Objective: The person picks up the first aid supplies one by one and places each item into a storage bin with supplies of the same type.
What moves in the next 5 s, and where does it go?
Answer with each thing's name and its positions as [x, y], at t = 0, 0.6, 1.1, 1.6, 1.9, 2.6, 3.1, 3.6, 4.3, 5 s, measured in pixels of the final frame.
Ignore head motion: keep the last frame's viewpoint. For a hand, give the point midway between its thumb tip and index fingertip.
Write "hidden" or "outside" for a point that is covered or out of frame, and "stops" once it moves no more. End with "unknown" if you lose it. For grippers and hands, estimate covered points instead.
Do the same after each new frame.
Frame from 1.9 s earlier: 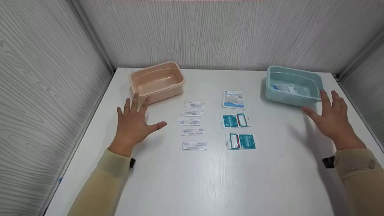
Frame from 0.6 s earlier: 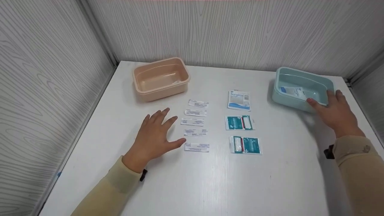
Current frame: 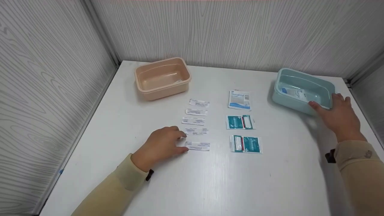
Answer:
light blue plastic bin: [304, 91] [306, 95] [309, 100] [310, 105] [311, 107] stops
white wrapped adhesive bandage: [197, 146] [197, 146] [194, 143] [186, 130] [172, 110] [153, 77] hidden hidden hidden hidden
left hand: [184, 141] [186, 144] [184, 141] [174, 128] [161, 112] [145, 81] [145, 78] [167, 101] [187, 128] [187, 131]
right hand: [322, 95] [325, 100] [328, 106] [330, 112] [331, 114] [331, 116] [332, 116] stops

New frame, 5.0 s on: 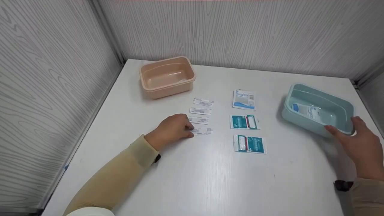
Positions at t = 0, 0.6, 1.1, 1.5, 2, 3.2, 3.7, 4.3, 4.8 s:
white wrapped adhesive bandage: [201, 131] [200, 134] [199, 134] [200, 131] [193, 115] [154, 73] [164, 84] stops
left hand: [191, 130] [191, 131] [189, 133] [189, 131] [183, 116] [147, 76] [154, 77] [179, 95] [187, 111]

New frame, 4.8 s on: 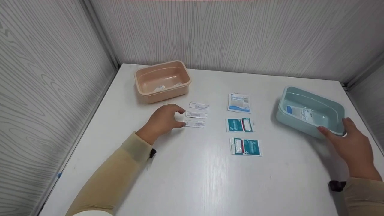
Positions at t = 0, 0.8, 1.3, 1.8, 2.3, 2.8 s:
white wrapped adhesive bandage: [193, 124] [193, 124] [193, 123] [192, 116] [181, 100] [162, 81]
left hand: [182, 115] [183, 121] [184, 121] [184, 116] [172, 102] [153, 84]

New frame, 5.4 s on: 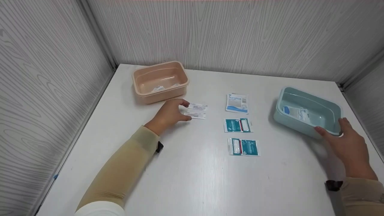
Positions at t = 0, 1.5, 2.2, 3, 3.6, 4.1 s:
white wrapped adhesive bandage: [194, 115] [197, 111] [185, 95] [154, 77] hidden hidden
left hand: [188, 109] [187, 110] [176, 95] [146, 79] [147, 80] [164, 83]

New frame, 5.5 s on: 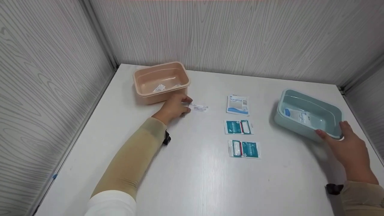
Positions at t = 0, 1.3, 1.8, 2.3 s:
white wrapped adhesive bandage: [198, 108] [196, 99] [182, 86] [158, 77]
left hand: [189, 103] [187, 97] [173, 86] [152, 77]

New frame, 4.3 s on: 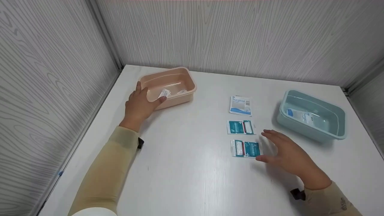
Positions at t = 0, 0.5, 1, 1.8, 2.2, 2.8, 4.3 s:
peach plastic bin: [167, 88] [169, 95] [170, 103] stops
teal and white sachet: [247, 149] [247, 149] [247, 149] [248, 150] [255, 140] [288, 112] [308, 118]
right hand: [254, 142] [252, 146] [252, 147] [252, 144] [261, 135] [296, 108] [320, 104]

